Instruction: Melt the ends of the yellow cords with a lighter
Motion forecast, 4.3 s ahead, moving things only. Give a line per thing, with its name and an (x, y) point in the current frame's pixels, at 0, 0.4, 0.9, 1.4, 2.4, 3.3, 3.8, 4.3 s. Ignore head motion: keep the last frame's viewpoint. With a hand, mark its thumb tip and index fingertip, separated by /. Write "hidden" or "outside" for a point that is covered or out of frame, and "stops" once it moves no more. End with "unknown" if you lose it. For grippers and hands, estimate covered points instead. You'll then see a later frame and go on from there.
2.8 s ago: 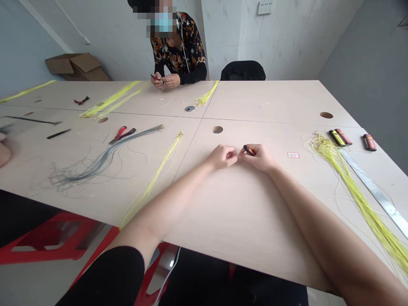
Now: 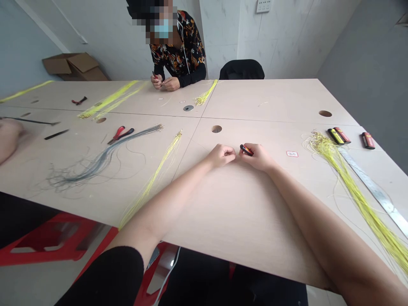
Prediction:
single thin yellow cord: (237, 156) (237, 155) (236, 152) (235, 149) (234, 144) (239, 145) stops
left hand: (234, 157)/(230, 161) (234, 156)/(231, 161) (235, 154)/(232, 159) (234, 151)/(232, 156) (234, 142)/(230, 151) (239, 147)/(234, 154) stops
right hand: (242, 156)/(244, 157) (243, 155)/(244, 157) (244, 152)/(247, 155) (246, 147)/(248, 151) (249, 140)/(245, 155) (241, 149)/(246, 159) stops

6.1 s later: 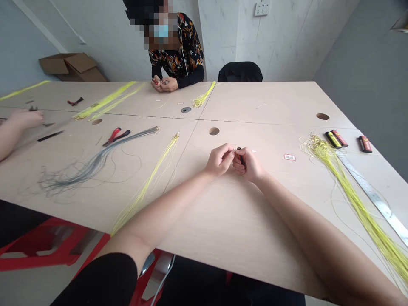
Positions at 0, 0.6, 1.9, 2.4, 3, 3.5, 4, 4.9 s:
black and orange lighter: (241, 157) (241, 157) (253, 149) (254, 148) (255, 149) (252, 149) stops
right hand: (236, 152)/(241, 161) (237, 152)/(241, 161) (238, 147)/(239, 151) (240, 146)/(241, 150) (239, 147)/(241, 147) (237, 149)/(238, 148) stops

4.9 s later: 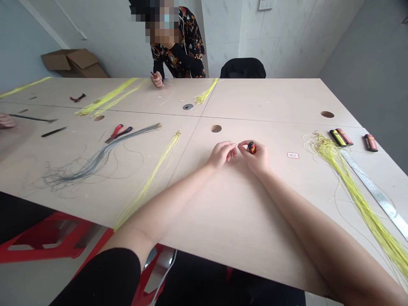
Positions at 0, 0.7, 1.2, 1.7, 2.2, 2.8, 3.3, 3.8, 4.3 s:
black and orange lighter: (252, 148) (256, 146) (339, 111) outside outside (332, 131) (258, 141) (254, 143) (260, 140)
single thin yellow cord: (237, 146) (240, 144) (279, 124) (348, 122) outside (320, 135) hidden hidden hidden
left hand: (235, 143)/(235, 154) (237, 148)/(235, 154) (231, 143)/(228, 138) (224, 141)/(221, 136) (226, 143)/(223, 135) (229, 145)/(229, 142) (231, 149)/(232, 144) (231, 152)/(235, 150) (186, 130)/(187, 130)
right hand: (240, 147)/(239, 147) (242, 143)/(243, 146) (306, 101)/(321, 114) unknown

